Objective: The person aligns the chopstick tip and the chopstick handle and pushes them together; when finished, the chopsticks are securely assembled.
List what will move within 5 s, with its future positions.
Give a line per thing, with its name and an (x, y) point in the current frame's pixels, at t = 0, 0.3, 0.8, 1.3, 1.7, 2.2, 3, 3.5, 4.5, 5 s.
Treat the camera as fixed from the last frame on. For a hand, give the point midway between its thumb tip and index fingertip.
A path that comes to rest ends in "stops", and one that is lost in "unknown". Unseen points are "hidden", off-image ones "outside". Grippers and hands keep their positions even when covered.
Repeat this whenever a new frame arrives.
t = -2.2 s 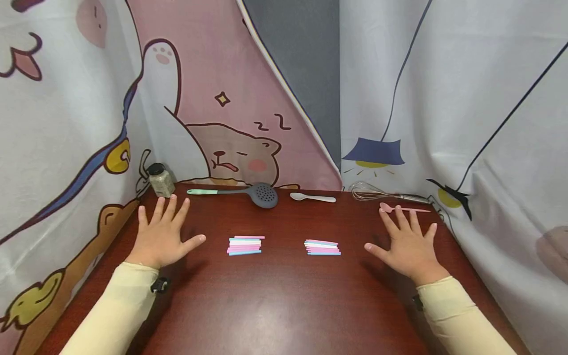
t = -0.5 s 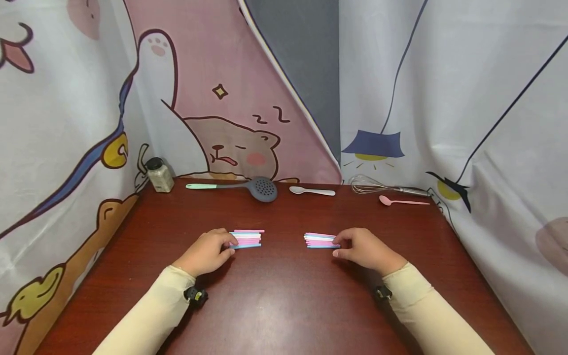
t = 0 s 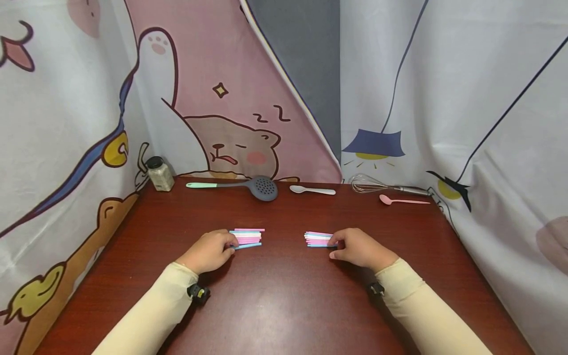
blue chopstick handle: (246, 247) (246, 250) (249, 252) (255, 241) (265, 237) (268, 238) stops
blue chopstick tip: (323, 247) (324, 248) (325, 252) (312, 242) (310, 238) (306, 239) stops
left hand: (240, 250) (240, 255) (241, 254) (249, 245) (260, 241) stops
right hand: (336, 253) (338, 253) (340, 254) (327, 246) (325, 241) (317, 240) stops

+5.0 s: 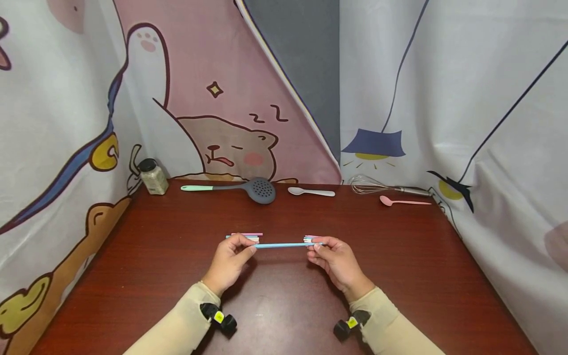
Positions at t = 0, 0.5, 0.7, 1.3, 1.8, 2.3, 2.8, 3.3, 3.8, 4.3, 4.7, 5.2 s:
blue chopstick handle: (269, 246) (260, 237) (240, 226) (214, 226) (204, 231) stops
blue chopstick tip: (304, 245) (295, 233) (270, 218) (242, 219) (232, 219) stops
left hand: (261, 249) (249, 240) (229, 231) (202, 230) (194, 237) (213, 233) (233, 239) (232, 241) (232, 239) (234, 238) (234, 239) (248, 239)
right hand: (318, 244) (319, 242) (325, 238) (328, 237) (334, 234) (342, 235) (337, 243) (337, 244) (337, 247) (340, 249) (341, 249) (334, 242)

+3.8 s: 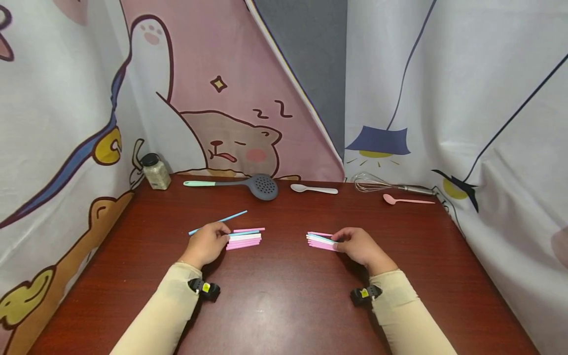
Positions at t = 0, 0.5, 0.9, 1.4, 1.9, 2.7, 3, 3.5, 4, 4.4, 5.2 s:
blue chopstick handle: (244, 234) (245, 234) (246, 233) (258, 232) (269, 237) (271, 238) (271, 238) (269, 238) (270, 237) (269, 238) (262, 233)
blue chopstick tip: (323, 238) (323, 239) (323, 240) (320, 234) (307, 237) (306, 238) (306, 238) (306, 238) (305, 236) (306, 236) (298, 236)
left hand: (234, 235) (236, 235) (236, 235) (250, 235) (259, 238) (261, 240) (261, 241) (259, 240) (261, 239) (261, 241) (249, 233)
right hand: (340, 245) (343, 247) (344, 247) (336, 240) (325, 240) (323, 240) (322, 240) (324, 238) stops

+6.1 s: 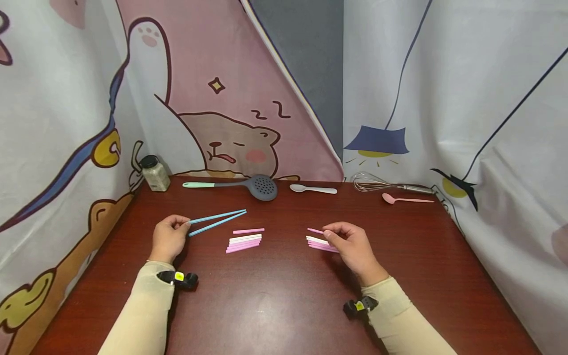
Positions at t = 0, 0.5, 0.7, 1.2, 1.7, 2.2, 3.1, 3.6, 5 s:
white chopstick handle: (245, 238) (245, 238) (245, 238) (245, 238) (245, 238) (245, 236) (246, 237) (264, 239) (267, 243)
white chopstick tip: (322, 241) (322, 241) (322, 241) (322, 241) (322, 241) (322, 241) (321, 239) (302, 241) (304, 243)
left hand: (193, 222) (193, 227) (193, 227) (207, 225) (241, 239) (241, 240) (241, 239) (258, 241) (263, 244)
right hand: (331, 232) (339, 236) (341, 243) (343, 250) (342, 248) (344, 248) (342, 247) (324, 245) (324, 243)

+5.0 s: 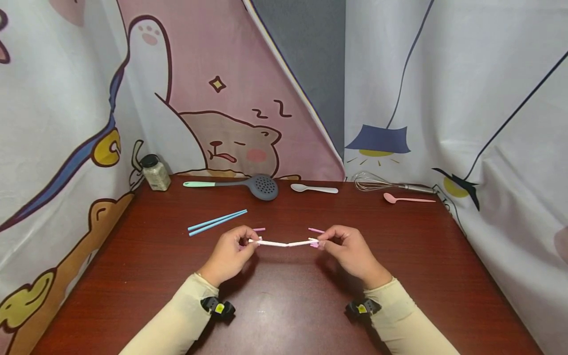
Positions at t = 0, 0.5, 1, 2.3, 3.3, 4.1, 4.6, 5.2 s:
white chopstick handle: (268, 243) (269, 241) (268, 235) (269, 237) (208, 214) (205, 222) stops
white chopstick tip: (305, 243) (306, 239) (305, 236) (305, 236) (235, 208) stops
left hand: (264, 244) (264, 242) (262, 237) (260, 238) (197, 216) (196, 224) (223, 228) (240, 243)
right hand: (326, 243) (326, 238) (325, 238) (325, 238) (336, 231) (343, 232) (343, 242) (344, 247)

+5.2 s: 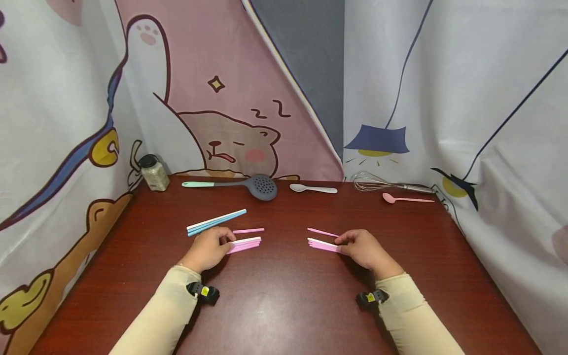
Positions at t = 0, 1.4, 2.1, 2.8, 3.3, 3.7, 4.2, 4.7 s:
white chopstick handle: (245, 241) (250, 236) (267, 240) (269, 240) (270, 245) (269, 241) stops
white chopstick tip: (323, 243) (323, 239) (304, 242) (305, 241) (306, 246) (306, 241) stops
left hand: (239, 243) (245, 240) (260, 243) (262, 244) (262, 247) (263, 243) stops
right hand: (344, 247) (345, 246) (327, 247) (327, 247) (328, 249) (325, 243) stops

